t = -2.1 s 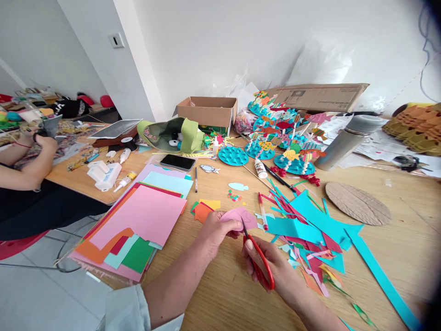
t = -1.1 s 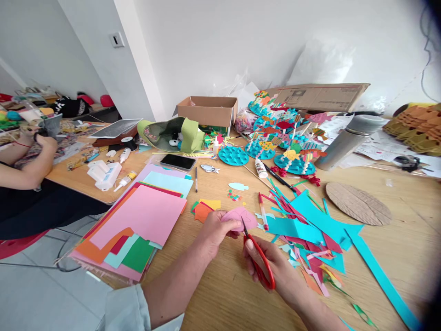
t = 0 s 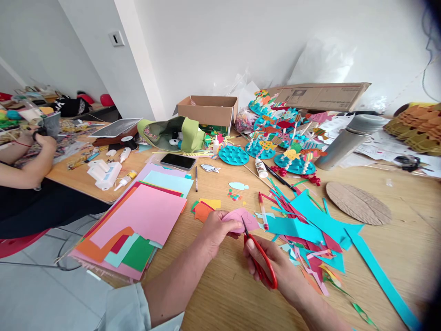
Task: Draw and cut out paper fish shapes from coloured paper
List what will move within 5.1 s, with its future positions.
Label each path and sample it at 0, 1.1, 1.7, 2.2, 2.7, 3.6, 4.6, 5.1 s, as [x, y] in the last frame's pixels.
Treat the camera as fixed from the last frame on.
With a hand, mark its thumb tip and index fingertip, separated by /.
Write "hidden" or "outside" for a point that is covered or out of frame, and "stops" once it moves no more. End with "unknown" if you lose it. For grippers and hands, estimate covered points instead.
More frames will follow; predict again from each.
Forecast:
left hand: [243, 225]/[245, 227] [241, 220]/[241, 223] [241, 214]/[238, 216] [244, 212]/[241, 215] [245, 219]/[239, 220] [246, 219]/[238, 221] [241, 217]/[235, 223] [241, 218]/[237, 225]
right hand: [242, 239]/[249, 260] [246, 238]/[248, 261] [241, 239]/[249, 259] [244, 237]/[250, 257] [246, 237]/[248, 258] [246, 246]/[247, 259] [243, 254]/[246, 260] [243, 251]/[244, 257]

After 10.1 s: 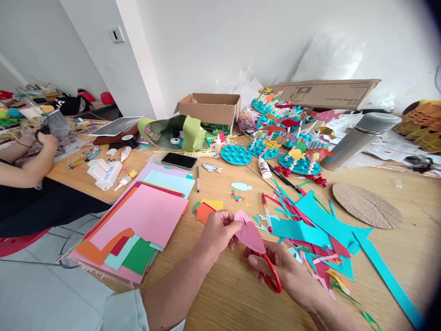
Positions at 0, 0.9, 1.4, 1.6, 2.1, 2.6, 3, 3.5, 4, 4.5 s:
right hand: [246, 261]/[242, 260] [245, 259]/[239, 259] [247, 253]/[239, 257] [246, 258]/[241, 260] [245, 257]/[240, 259] [244, 256]/[240, 258] [244, 257]/[245, 262] [243, 260]/[248, 265] [244, 257]/[251, 265] [243, 259]/[242, 262]

